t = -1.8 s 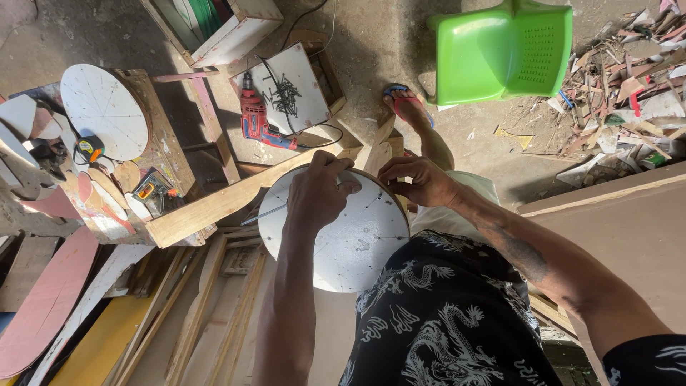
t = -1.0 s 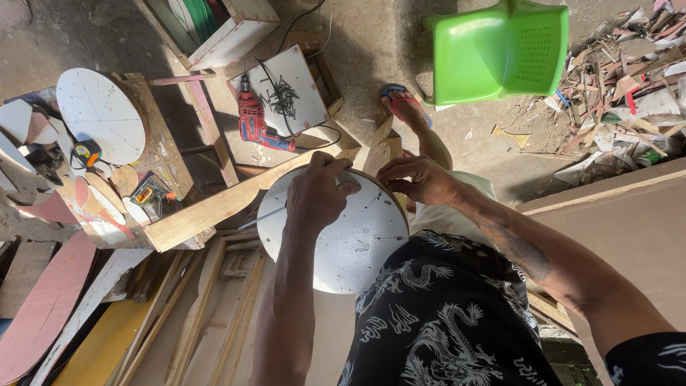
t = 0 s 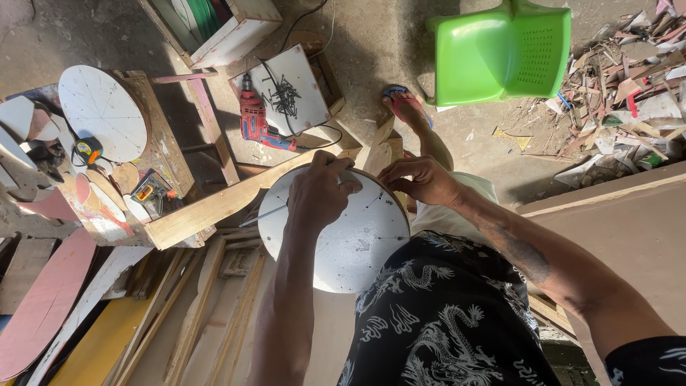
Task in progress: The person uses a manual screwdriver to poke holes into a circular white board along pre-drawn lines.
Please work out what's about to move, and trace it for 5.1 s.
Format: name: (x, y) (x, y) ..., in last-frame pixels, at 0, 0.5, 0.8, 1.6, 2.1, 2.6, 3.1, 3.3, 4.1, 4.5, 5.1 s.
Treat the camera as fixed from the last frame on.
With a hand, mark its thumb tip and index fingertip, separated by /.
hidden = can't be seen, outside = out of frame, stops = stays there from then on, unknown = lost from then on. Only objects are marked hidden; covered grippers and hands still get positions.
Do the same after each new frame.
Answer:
right hand: (384, 189)/(380, 186) (385, 187)/(381, 187) (386, 188)/(382, 184) (386, 185)/(378, 184) (385, 189)/(377, 187) (385, 187)/(378, 187) (384, 187)/(380, 190) (384, 188)/(378, 190) (395, 185)/(378, 164) (386, 165)/(384, 173) (408, 178)/(412, 171)

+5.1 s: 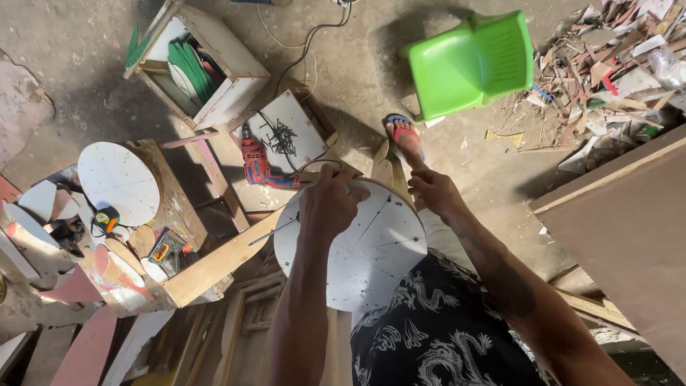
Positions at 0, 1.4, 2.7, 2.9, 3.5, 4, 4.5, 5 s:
right hand: (410, 179)/(412, 174) (390, 192)/(387, 191) (393, 193)/(386, 190) (394, 193)/(387, 191) stops

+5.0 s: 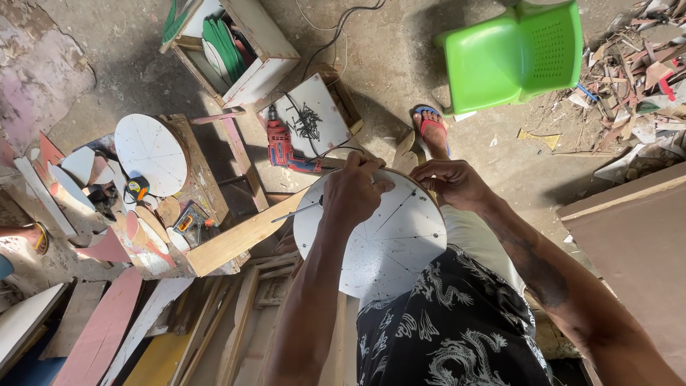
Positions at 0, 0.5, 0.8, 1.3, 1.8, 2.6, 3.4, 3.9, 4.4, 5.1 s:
left hand: (388, 181)/(382, 166) (388, 179)/(383, 165) (388, 180)/(383, 164) (389, 180)/(384, 164) (388, 182)/(382, 166) (386, 180)/(381, 163) (384, 179)/(381, 162) (384, 176)/(379, 163) (385, 177)/(379, 162) (340, 211)/(339, 175)
right hand: (418, 182)/(413, 180) (418, 182)/(413, 179) (417, 182)/(411, 178) (418, 184)/(412, 180) (417, 186)/(412, 183) (416, 181)/(409, 178) (413, 180)/(409, 177) (416, 180)/(410, 176) (402, 202)/(400, 172) (401, 199)/(399, 181)

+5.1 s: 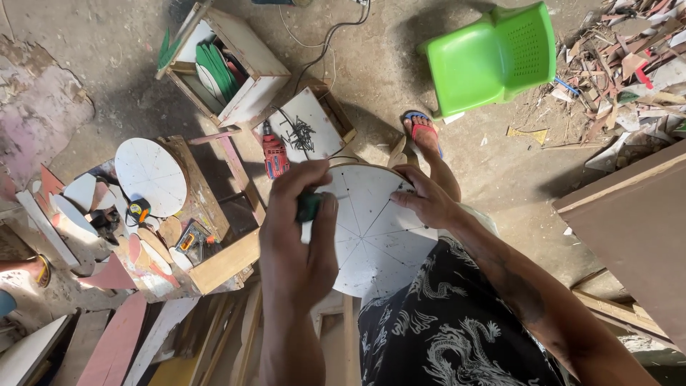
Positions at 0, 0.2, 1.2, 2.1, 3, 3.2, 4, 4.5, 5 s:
green-handled screwdriver: (317, 203) (350, 214) (360, 223) (377, 218) (390, 213) (395, 215) (388, 202) stops
left hand: (327, 201)/(323, 167) (335, 236)/(325, 226) (353, 239)/(345, 228) (393, 235)/(365, 219) (370, 245)/(393, 263) (413, 256)/(388, 282) (375, 254)/(390, 237) (389, 254)/(400, 245) (388, 250)/(401, 259)

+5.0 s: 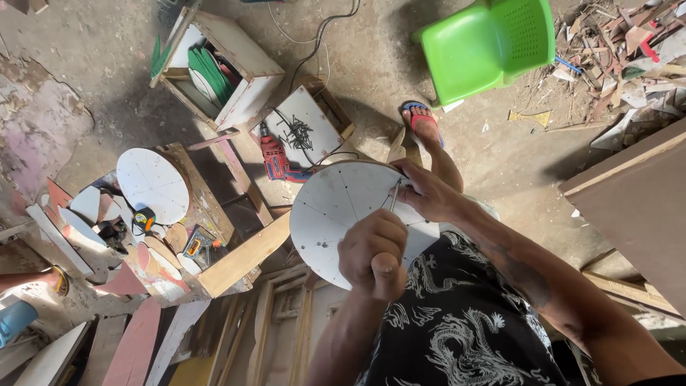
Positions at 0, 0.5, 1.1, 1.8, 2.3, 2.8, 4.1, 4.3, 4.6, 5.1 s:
left hand: (386, 259)/(401, 265) (413, 268)/(408, 284) (379, 220)/(385, 258) (361, 244)/(379, 238) (423, 247)/(418, 276) (418, 243)/(408, 272) (410, 249)/(414, 270) (387, 236)/(391, 261) (402, 249)/(411, 276) (434, 264)/(399, 284)
right hand: (394, 189)/(388, 174) (395, 188)/(389, 172) (399, 190)/(389, 173) (399, 190)/(390, 175) (396, 188)/(392, 177) (400, 191)/(395, 179) (396, 194)/(395, 187) stops

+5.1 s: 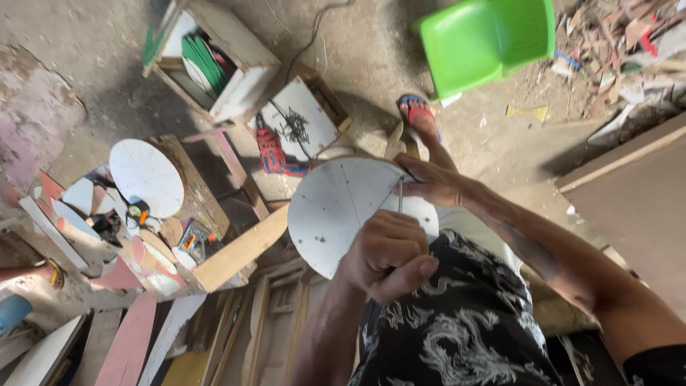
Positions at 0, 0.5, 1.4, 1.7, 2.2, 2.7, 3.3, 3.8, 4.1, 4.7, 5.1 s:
green-handled screwdriver: (400, 210) (391, 205) (396, 193) (399, 212) (404, 211) (405, 214) (399, 213) (405, 210) (401, 198) (404, 197) (404, 203)
left hand: (436, 259)/(400, 279) (369, 234)/(394, 240) (402, 227)/(403, 248) (408, 246)/(403, 268) (412, 239)/(408, 267) (423, 270)/(418, 265) (400, 273)/(409, 262) (412, 259)/(423, 265) (407, 235)/(410, 244) (399, 235)/(406, 228) (413, 226)/(391, 264)
right hand: (393, 191)/(395, 181) (405, 177)/(389, 171) (410, 170)/(392, 170) (412, 171)/(394, 170) (415, 169)/(394, 172) (411, 177)/(389, 176) (403, 172)/(392, 181) (403, 171)/(385, 176) (405, 169)/(389, 176) (408, 172)/(389, 176) (410, 175)/(391, 180)

